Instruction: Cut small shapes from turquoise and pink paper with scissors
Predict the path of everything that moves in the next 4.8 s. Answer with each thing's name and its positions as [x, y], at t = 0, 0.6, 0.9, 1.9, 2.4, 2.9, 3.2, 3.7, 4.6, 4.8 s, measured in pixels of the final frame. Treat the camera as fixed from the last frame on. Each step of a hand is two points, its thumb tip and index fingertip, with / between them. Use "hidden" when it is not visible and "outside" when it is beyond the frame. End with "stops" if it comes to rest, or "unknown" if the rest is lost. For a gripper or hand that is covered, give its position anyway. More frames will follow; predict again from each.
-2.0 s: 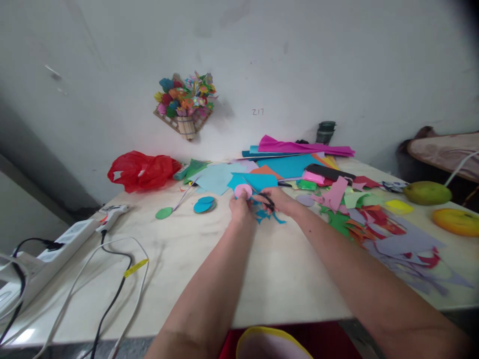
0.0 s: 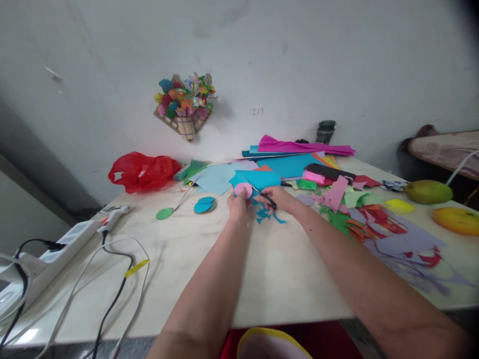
turquoise paper sheet: [257, 179] [258, 179] [258, 178] [261, 166] [262, 165] stops
right hand: [252, 201]/[259, 201] [253, 201]/[261, 201] [253, 201]/[261, 202] [258, 201]/[264, 200] [258, 200]/[266, 201] stops

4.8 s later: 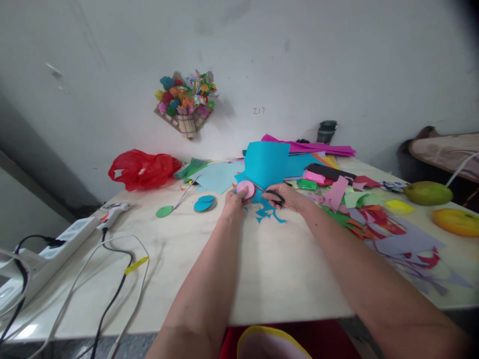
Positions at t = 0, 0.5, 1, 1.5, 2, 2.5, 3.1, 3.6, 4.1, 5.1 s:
black-handled scissors: [266, 193] [267, 193] [267, 193] [268, 193] [268, 194] [269, 194] [266, 194] [263, 196] [264, 191] [266, 182]
pink paper circle: [245, 189] [245, 189] [245, 190] [245, 191] [246, 191] [248, 192] [247, 192] [248, 191] [245, 192] [254, 195]
turquoise paper sheet: [266, 164] [267, 164] [268, 165] [268, 170] [262, 196] [264, 190] [263, 188] [258, 184] [268, 208] [268, 208]
left hand: [251, 185]/[247, 187] [250, 186]/[247, 186] [252, 187]/[248, 185] [250, 188]/[248, 187] [250, 189]/[249, 187] [252, 191]/[252, 190] [251, 191]/[252, 189] [252, 190]/[252, 188] [250, 189]/[249, 189] [261, 194]/[259, 193]
right hand: [260, 199]/[268, 199] [260, 198]/[270, 200] [261, 199]/[270, 201] [262, 199]/[271, 201] [265, 199]/[269, 201] [262, 202]/[268, 202] [259, 201]/[266, 201] [254, 194]/[262, 199] [255, 194]/[263, 196] [258, 190]/[261, 182]

